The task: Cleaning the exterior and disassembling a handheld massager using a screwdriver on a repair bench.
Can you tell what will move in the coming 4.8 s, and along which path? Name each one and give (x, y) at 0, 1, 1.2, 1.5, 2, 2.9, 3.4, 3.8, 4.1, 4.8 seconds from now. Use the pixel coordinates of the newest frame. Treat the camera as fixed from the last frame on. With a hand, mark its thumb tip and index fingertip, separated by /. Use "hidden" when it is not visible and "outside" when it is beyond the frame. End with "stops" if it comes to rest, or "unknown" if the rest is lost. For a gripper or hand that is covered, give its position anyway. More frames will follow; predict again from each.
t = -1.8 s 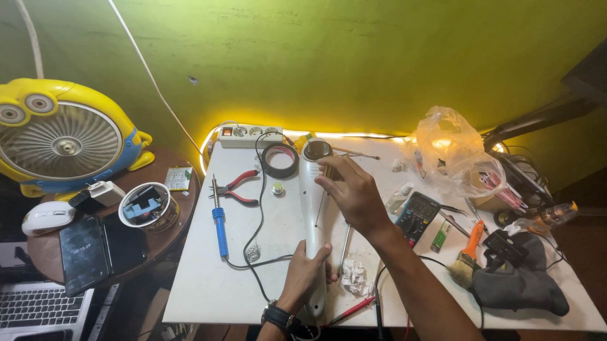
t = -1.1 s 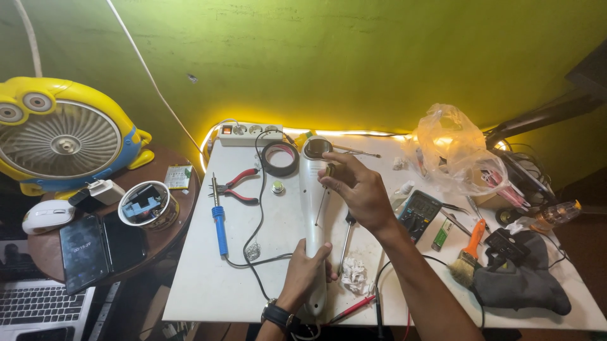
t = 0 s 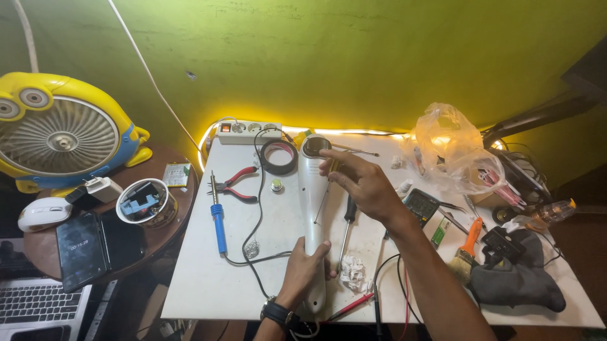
yellow and black handled screwdriver: (327, 188) (329, 186) (329, 187) (341, 176) (367, 165) (361, 167) (348, 170) (340, 169) (348, 168) (341, 170)
left hand: (329, 240)/(322, 247) (329, 240)/(321, 244) (329, 240)/(323, 246) (328, 239)/(323, 246) (320, 239)/(298, 220) stops
right hand: (329, 177)/(320, 152) (327, 172)/(329, 141) (324, 173)/(327, 149) (346, 165)/(347, 143) (376, 158)/(386, 136) (367, 163)/(373, 143) (347, 173)/(356, 146) (346, 168)/(339, 146) (349, 164)/(358, 147) (342, 169)/(336, 147)

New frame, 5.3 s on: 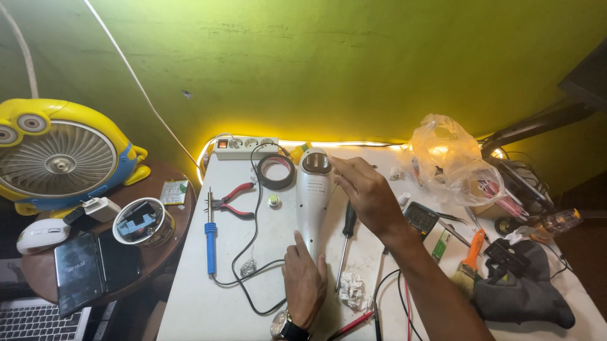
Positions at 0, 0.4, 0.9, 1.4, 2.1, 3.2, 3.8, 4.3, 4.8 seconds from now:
right hand: (336, 180)/(329, 156) (332, 181)/(327, 156) (338, 179)/(333, 160) (329, 179)/(341, 173) (328, 180)/(322, 159) (331, 183)/(331, 160) (326, 185)/(320, 154) (331, 187)/(327, 152) (328, 189)/(320, 161)

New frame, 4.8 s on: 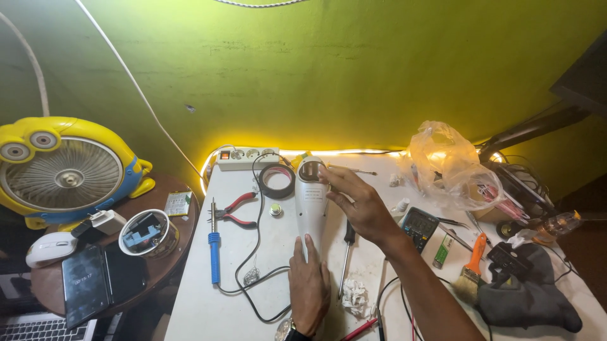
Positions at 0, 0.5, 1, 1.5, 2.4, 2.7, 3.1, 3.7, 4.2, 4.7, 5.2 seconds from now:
yellow and black handled screwdriver: (329, 193) (335, 193) (334, 193) (334, 194) (350, 207) (350, 204) (352, 204) (355, 205) (355, 204) (338, 186) (334, 195)
left hand: (323, 263)/(307, 236) (322, 262)/(307, 236) (321, 262)/(307, 236) (322, 263)/(307, 236) (332, 238)/(304, 239) (329, 241)/(305, 240) (328, 236)/(303, 239) (334, 238)/(306, 242) (327, 242)/(305, 240) (323, 242)/(305, 238) (321, 243)/(301, 233)
right hand: (327, 195)/(319, 169) (336, 192)/(333, 165) (334, 196)/(331, 161) (332, 196)/(328, 166) (350, 200)/(369, 199) (352, 203)/(362, 194) (356, 204)/(367, 192) (355, 205)/(371, 206) (355, 202)/(370, 206) (349, 184)/(349, 179) (339, 194)/(341, 196)

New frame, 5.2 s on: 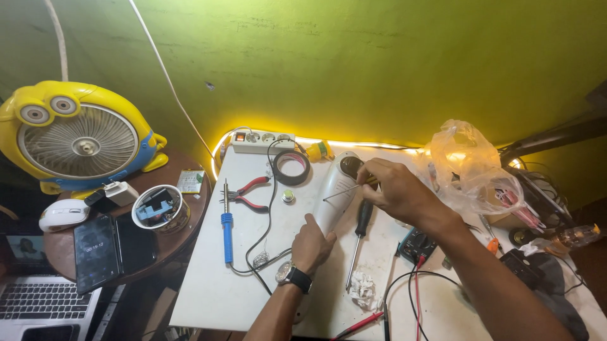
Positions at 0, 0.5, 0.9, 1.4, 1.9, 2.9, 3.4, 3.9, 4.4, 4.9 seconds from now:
yellow and black handled screwdriver: (354, 187) (352, 188) (351, 191) (343, 185) (341, 180) (332, 177) (329, 181) (340, 177) (338, 181) (339, 183)
left hand: (331, 233)/(311, 221) (333, 231)/(308, 205) stops
right hand: (360, 186)/(361, 188) (357, 186)/(356, 187) (357, 190)/(355, 182) (345, 181)/(346, 166) (342, 174)/(346, 158) (330, 166)/(335, 155) (331, 170)/(330, 155) (352, 163)/(351, 141) (344, 173)/(345, 152) (345, 175)/(343, 155)

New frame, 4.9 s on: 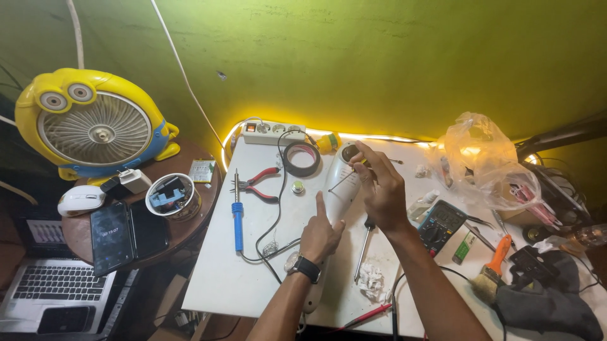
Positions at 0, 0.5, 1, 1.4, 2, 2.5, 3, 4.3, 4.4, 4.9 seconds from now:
yellow and black handled screwdriver: (352, 172) (352, 174) (353, 172) (349, 173) (343, 173) (337, 170) (339, 173) (348, 174) (349, 174) (350, 180)
right hand: (358, 165)/(358, 144) (352, 169)/(360, 152) (354, 166)/(361, 146) (349, 165)/(354, 146) (341, 164)/(344, 138) (335, 165)/(329, 134) (334, 167)/(329, 141) (354, 167)/(350, 140) (357, 170)/(351, 141) (363, 177)/(364, 179)

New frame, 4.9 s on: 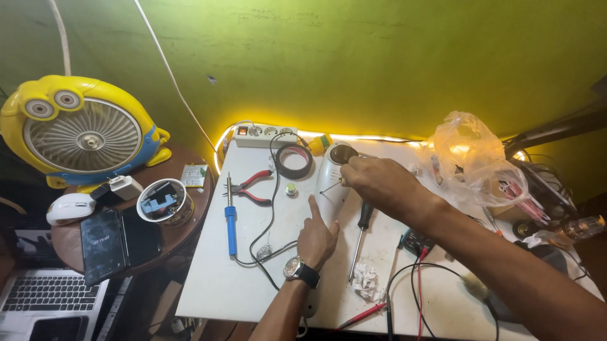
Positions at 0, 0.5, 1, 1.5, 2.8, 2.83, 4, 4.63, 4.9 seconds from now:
right hand: (352, 178)/(354, 180) (341, 177)/(344, 178) (341, 181)/(342, 179) (331, 176)/(344, 174) (352, 177)/(358, 174) (350, 177)/(357, 176) (346, 169)/(373, 183) (349, 177)/(367, 180) (350, 169)/(376, 181)

